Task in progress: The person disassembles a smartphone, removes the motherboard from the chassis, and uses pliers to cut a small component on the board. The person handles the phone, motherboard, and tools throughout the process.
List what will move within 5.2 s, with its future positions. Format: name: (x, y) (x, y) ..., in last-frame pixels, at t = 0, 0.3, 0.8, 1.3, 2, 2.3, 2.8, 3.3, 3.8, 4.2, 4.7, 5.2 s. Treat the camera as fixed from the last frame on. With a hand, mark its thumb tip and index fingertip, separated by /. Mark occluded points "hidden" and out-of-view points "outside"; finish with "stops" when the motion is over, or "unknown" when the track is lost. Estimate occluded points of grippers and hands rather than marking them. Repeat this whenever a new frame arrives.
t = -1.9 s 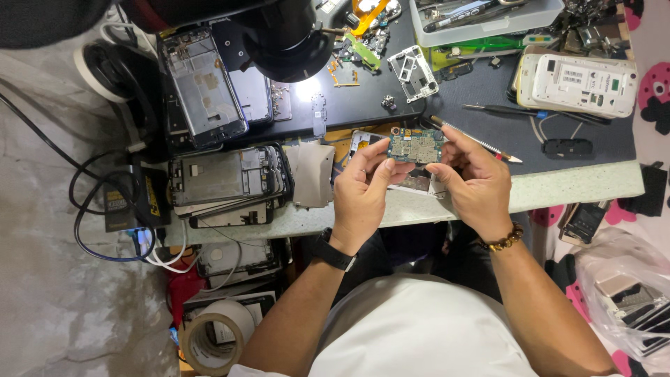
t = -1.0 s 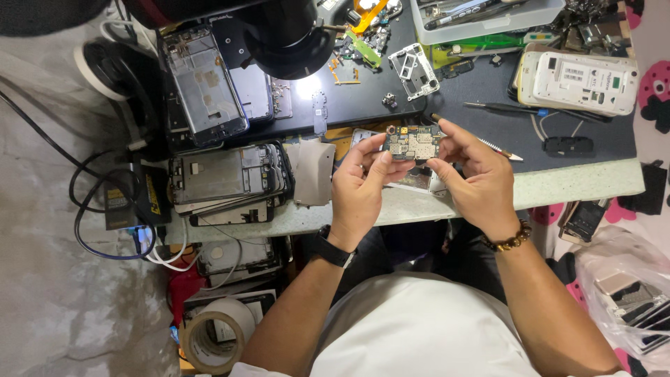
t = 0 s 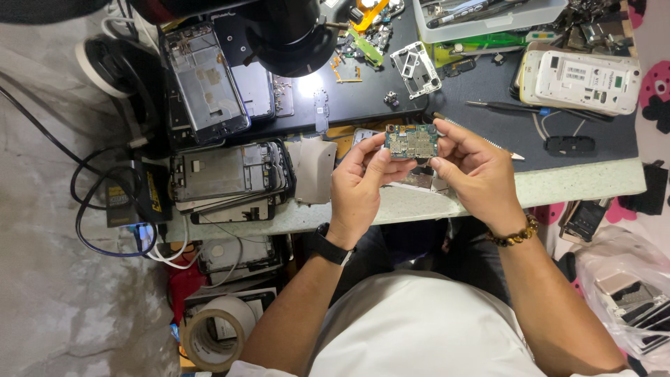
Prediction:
smartphone motherboard: (411, 141) (412, 141) (404, 124) (397, 111) (400, 129) (403, 134) (401, 146) (401, 149) (401, 149) (397, 151) (384, 151) (390, 155)
left hand: (383, 152)/(391, 136) (383, 153)/(391, 141) (371, 141)/(380, 122) (363, 123)/(364, 106) (373, 139)/(382, 130) (368, 138)/(390, 134) (373, 143)/(402, 139) (376, 152)/(402, 153) (380, 160)/(403, 154) (378, 158)/(402, 152) (381, 159)/(388, 147) (391, 166)/(394, 150)
right hand: (433, 164)/(437, 123) (432, 163)/(436, 121) (431, 139)/(435, 101) (427, 114)/(430, 88) (426, 117)/(421, 105) (426, 116)/(420, 107) (424, 131)/(424, 114) (407, 155)/(414, 134) (404, 157)/(413, 138) (408, 155)/(411, 140) (519, 117)/(519, 112) (622, 106)/(637, 98)

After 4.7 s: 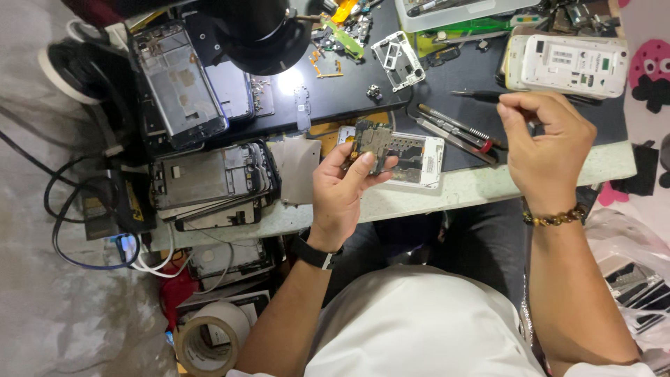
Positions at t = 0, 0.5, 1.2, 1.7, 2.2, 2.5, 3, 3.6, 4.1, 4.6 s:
smartphone motherboard: (371, 147) (376, 151) (389, 156) (387, 152) (387, 152) (388, 156) (391, 154) (385, 153) (381, 150) (381, 144)
slim silver metal scraper tool: (479, 38) (479, 38) (479, 38) (479, 38) (488, 40) (493, 42) (504, 45) (448, 138) (453, 146) (481, 136)
left hand: (367, 155)/(374, 142) (378, 162)/(381, 145) (388, 169)/(388, 151) (384, 166)/(374, 135) (383, 167)/(377, 138) (384, 169)/(374, 136) (386, 169)/(378, 138) (380, 168)/(374, 136) (378, 168)/(364, 127) (380, 163)/(363, 124)
right hand: (506, 106)/(507, 101) (612, 90)/(626, 82) (463, 142)/(466, 137) (451, 140)/(448, 132) (472, 49)/(470, 52) (463, 55)/(470, 61) (511, 24)/(515, 16) (462, 118)/(446, 111) (438, 150)/(434, 140) (459, 138)/(471, 128)

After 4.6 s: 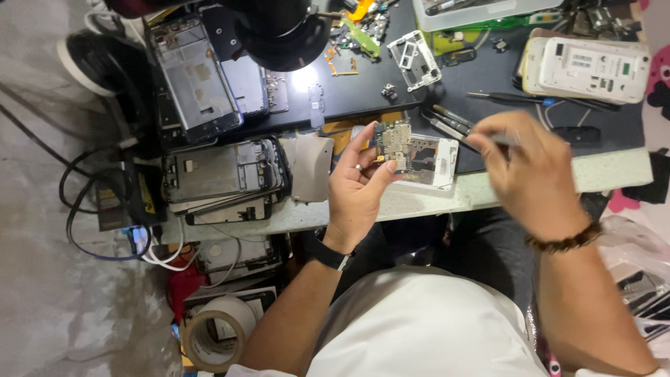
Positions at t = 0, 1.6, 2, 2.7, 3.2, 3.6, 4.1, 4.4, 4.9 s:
smartphone motherboard: (393, 145) (396, 153) (394, 152) (394, 163) (403, 160) (399, 158) (407, 157) (407, 156) (410, 152)
slim silver metal scraper tool: (496, 138) (477, 129) stops
blue-handled cutting pliers: hidden hidden (507, 118) (433, 199) (439, 193) (438, 195) (442, 189) stops
left hand: (392, 164)/(375, 124) (392, 168)/(379, 130) (390, 167)/(380, 133) (380, 162)/(380, 151) (391, 174)/(384, 150) (393, 170)/(376, 144) (388, 163)/(379, 156) (391, 162)/(383, 145) (393, 163)/(390, 144)

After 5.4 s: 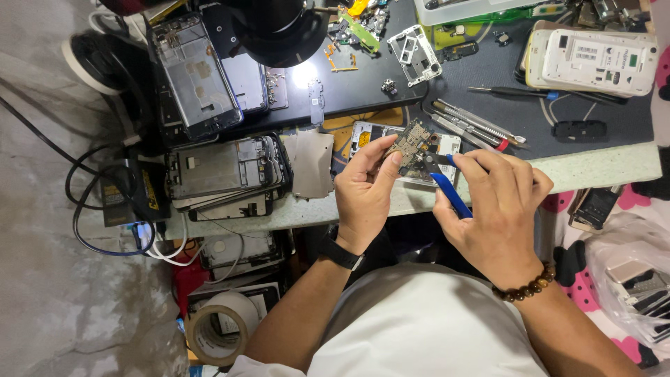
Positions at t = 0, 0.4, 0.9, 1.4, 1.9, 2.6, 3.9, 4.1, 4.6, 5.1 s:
smartphone motherboard: (415, 147) (415, 146) (415, 147) (412, 145) (416, 153) (418, 160) (416, 165) stops
blue-handled cutting pliers: (448, 178) (453, 177) (456, 173) (454, 178) (474, 165) (472, 167) (466, 163) (465, 163) (470, 168) (477, 168)
left hand: (397, 157)/(394, 138) (398, 158)/(394, 137) (401, 159)/(396, 137) (407, 166)/(399, 133) (401, 161)/(398, 144) (406, 157)/(403, 141) (401, 159)/(404, 146) (401, 160)/(405, 147) (398, 158)/(401, 145) (401, 155)/(403, 141)
right hand: (443, 194)/(457, 157) (446, 191)/(453, 157) (449, 189)/(460, 167) (446, 196)/(457, 178) (474, 182)/(471, 151) (477, 188)/(463, 153) (460, 181)/(450, 156) (459, 183)/(451, 157) (460, 186)/(452, 161) (467, 180)/(489, 169)

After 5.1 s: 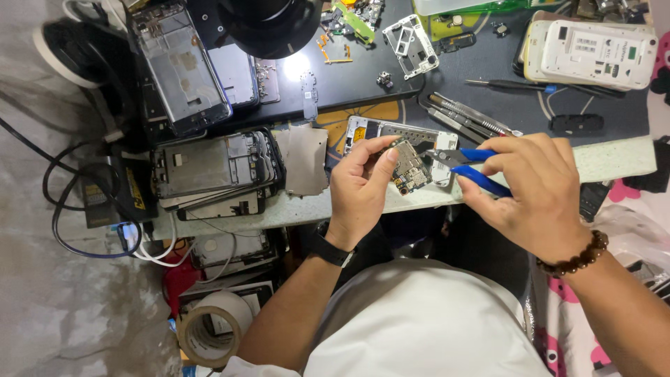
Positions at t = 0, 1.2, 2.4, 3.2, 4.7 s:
smartphone motherboard: (408, 167) (404, 155) stops
blue-handled cutting pliers: (473, 168) (470, 171) (458, 180) stops
left hand: (395, 154)/(397, 139) (403, 165)/(403, 141) (414, 170)/(405, 138) stops
right hand: (463, 179)/(486, 168) (461, 182)/(481, 177) (447, 191)/(470, 188) (450, 187)/(454, 151) (447, 185)/(448, 155)

